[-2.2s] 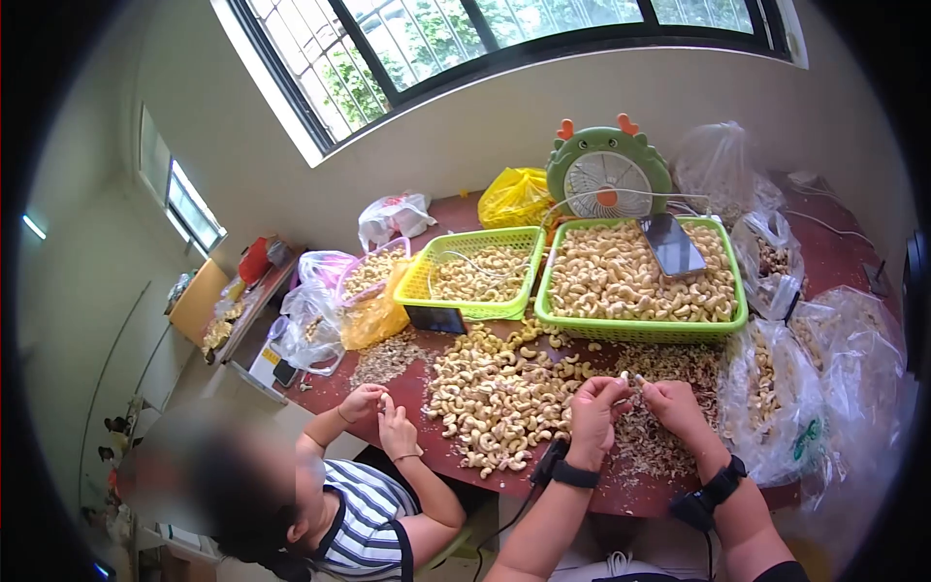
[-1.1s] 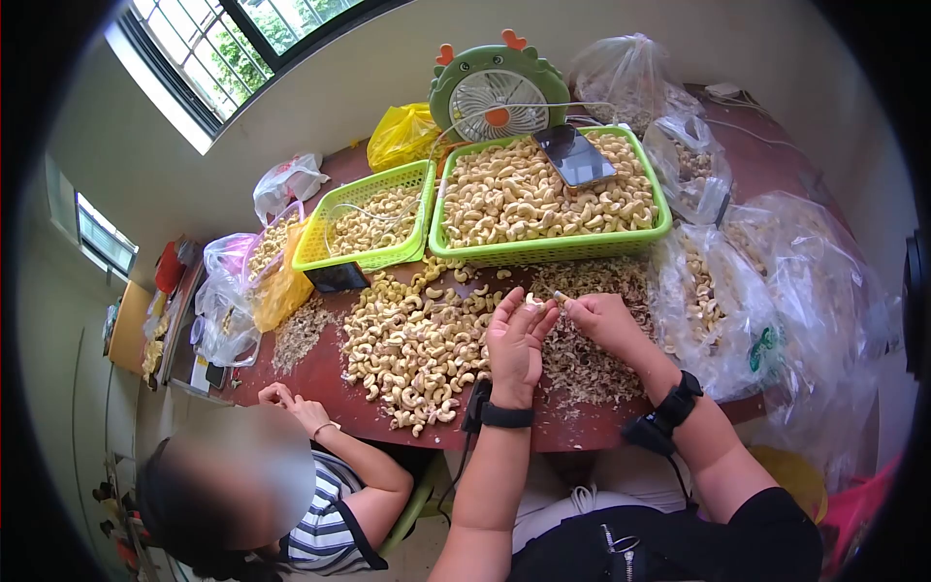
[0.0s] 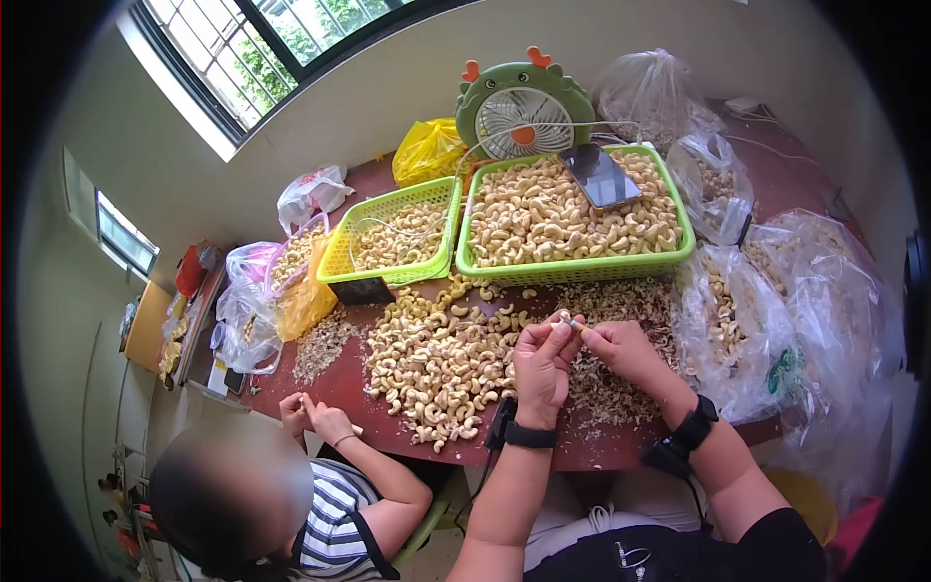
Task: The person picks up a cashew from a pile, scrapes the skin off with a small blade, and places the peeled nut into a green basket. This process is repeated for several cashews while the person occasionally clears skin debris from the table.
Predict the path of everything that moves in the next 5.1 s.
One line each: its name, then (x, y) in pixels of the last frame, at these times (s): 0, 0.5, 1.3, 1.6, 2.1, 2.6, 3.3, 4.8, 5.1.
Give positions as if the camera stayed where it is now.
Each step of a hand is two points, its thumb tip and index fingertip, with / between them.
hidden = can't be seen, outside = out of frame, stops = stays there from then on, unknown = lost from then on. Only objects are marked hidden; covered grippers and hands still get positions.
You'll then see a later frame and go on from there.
small peeling blade: (577, 326) (578, 329) (585, 316) (588, 308) (587, 312) (588, 310) (586, 315) hidden (588, 315)
pale cashew nut: (564, 316) (561, 316) (552, 319) (396, 237) hidden hidden hidden hidden hidden
yellowish cashew nut: hidden hidden hidden hidden hidden (546, 313) (456, 295) hidden hidden
left hand: (562, 326)/(555, 325) (560, 327)/(553, 325) (554, 329)/(546, 329) (416, 249)/(388, 246) (528, 333)/(522, 330) (546, 309)/(545, 298) (482, 312)/(464, 295) (675, 323)/(674, 299) (535, 354)/(531, 346)
right hand: (585, 334)/(595, 348) (585, 338)/(591, 349) (593, 324)/(606, 347) stops

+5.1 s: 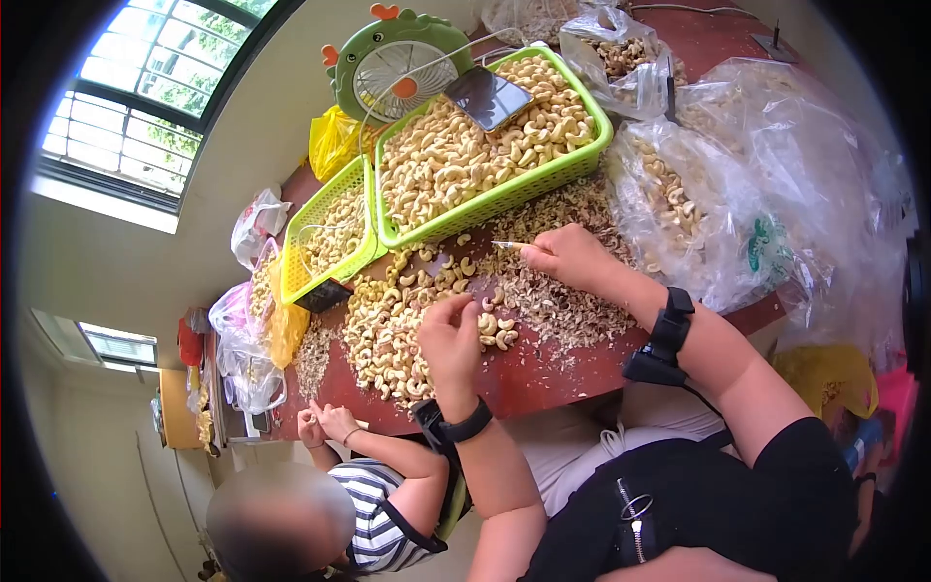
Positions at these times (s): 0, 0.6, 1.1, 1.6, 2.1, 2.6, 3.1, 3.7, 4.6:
small peeling blade: (514, 246) (512, 244) (513, 245) (511, 244) (510, 243) (518, 244) (495, 259) (488, 276) (489, 280)
cashew nut: hidden (479, 272) (474, 274) (547, 55) hidden hidden hidden hidden hidden
left hand: (473, 304)/(468, 297) (471, 286)/(469, 267) (464, 286)/(464, 276) (561, 89)/(544, 70) (418, 304)/(416, 301) (480, 295)/(479, 291) (460, 282)/(460, 275) (452, 287)/(447, 279) (456, 286)/(449, 281)
right hand: (524, 253)/(547, 265) (525, 249)/(552, 263) (524, 254)/(548, 266) (527, 252)/(545, 263) (525, 250)/(549, 259) (524, 250)/(550, 260) (504, 268)/(530, 280) (492, 283)/(518, 296) (494, 286)/(518, 300)

